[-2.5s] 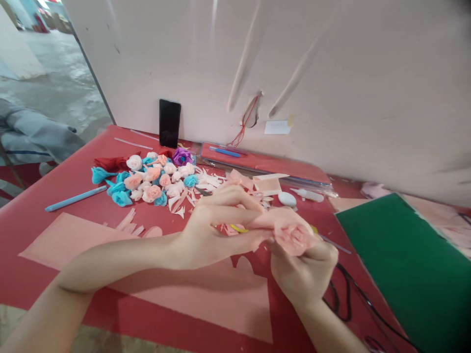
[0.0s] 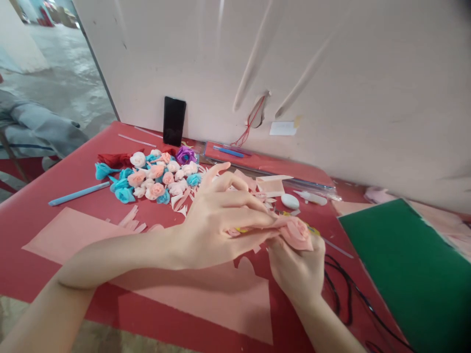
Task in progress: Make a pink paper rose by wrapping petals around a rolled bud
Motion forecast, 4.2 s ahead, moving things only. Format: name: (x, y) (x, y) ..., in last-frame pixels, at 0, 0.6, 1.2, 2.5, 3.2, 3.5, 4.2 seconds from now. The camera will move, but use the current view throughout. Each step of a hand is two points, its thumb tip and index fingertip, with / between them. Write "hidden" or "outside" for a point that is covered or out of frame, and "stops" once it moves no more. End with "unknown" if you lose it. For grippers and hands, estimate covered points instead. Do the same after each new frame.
pink paper rose on a thin stem: (296, 233) (297, 231) (294, 235) (283, 250) (272, 252) (268, 254) (334, 247)
left hand: (279, 226)/(281, 230) (282, 232)/(288, 205) (284, 232)/(287, 216) (287, 263)/(298, 226) (285, 268)/(305, 235) (314, 290)/(313, 241) (294, 241)/(298, 232)
right hand: (256, 226)/(262, 246) (263, 233)/(263, 248) (259, 240)/(256, 256) (261, 248)/(267, 274) (270, 246)/(270, 273) (270, 249)/(269, 276) (278, 239)/(281, 264)

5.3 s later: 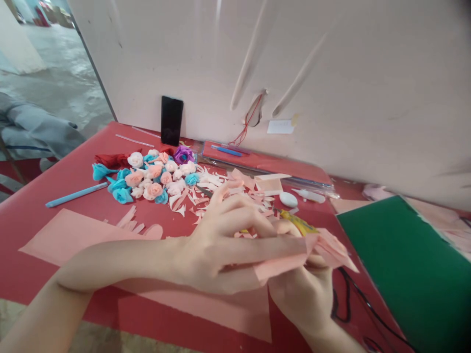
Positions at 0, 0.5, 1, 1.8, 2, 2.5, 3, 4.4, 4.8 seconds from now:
pink paper rose on a thin stem: (327, 249) (325, 233) (301, 235) (283, 226) (263, 206) (261, 204) (268, 207) (268, 239) (257, 237)
left hand: (276, 246)/(301, 245) (282, 252)/(311, 242) (289, 235)/(283, 240) (273, 238)/(268, 241) (252, 215)/(248, 220) (258, 212)/(250, 224) (274, 219)/(265, 226) (276, 238)/(278, 230) (264, 229)/(263, 241)

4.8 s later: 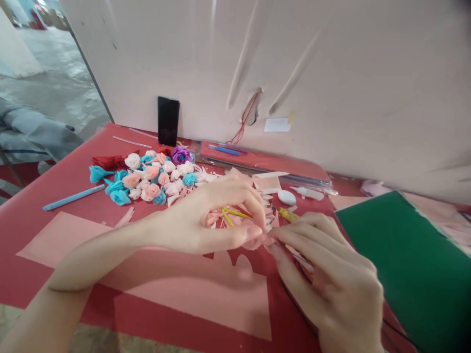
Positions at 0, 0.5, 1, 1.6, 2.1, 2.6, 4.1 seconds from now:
pink paper rose on a thin stem: (252, 235) (252, 226) (254, 225) (260, 229) (262, 237) (258, 246) (249, 255)
left hand: (258, 228)/(257, 239) (249, 229)/(252, 233) (244, 226)/(252, 225) (252, 234)/(269, 213) (269, 242)/(290, 226) (256, 245)/(287, 234) (236, 258)/(239, 273)
right hand: (270, 241)/(265, 240) (276, 239)/(269, 241) (275, 236)/(266, 235) (281, 245)/(274, 252) (281, 247)/(275, 259) (273, 259)/(266, 267) (274, 257)/(262, 260)

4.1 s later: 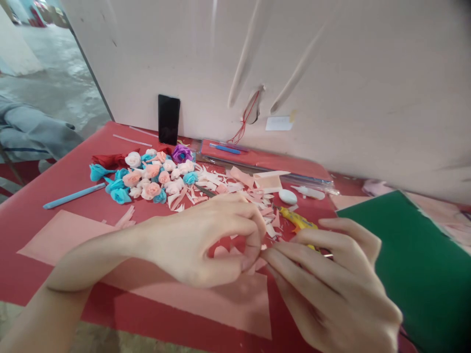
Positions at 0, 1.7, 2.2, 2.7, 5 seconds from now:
pink paper rose on a thin stem: (250, 255) (271, 292) (275, 290) (259, 269) (284, 221)
left hand: (237, 258)/(240, 273) (274, 279)/(252, 278) (279, 272)/(259, 281) (269, 287)/(269, 287) (273, 219)/(260, 223)

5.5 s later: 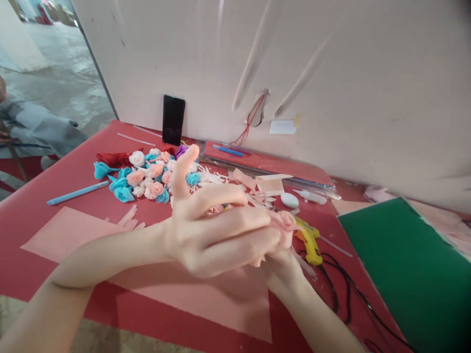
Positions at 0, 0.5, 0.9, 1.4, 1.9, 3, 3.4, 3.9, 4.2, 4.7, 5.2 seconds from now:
pink paper rose on a thin stem: (291, 226) (291, 227) (293, 232) (294, 238) (292, 250) (281, 231) (279, 233) (286, 225) (294, 234) (279, 238) (294, 240)

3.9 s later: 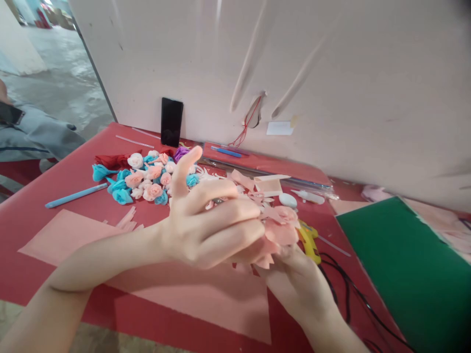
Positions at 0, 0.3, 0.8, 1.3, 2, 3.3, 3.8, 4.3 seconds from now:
pink paper rose on a thin stem: (280, 225) (288, 233) (274, 238) (288, 239) (297, 259) (263, 247) (250, 248) (247, 248)
left hand: (269, 235)/(248, 235) (254, 214)/(251, 227) (257, 220)/(262, 217) (268, 226)/(263, 231) (298, 266)/(284, 248) (263, 262)/(291, 240) (260, 247)/(287, 245) (247, 249)/(282, 253)

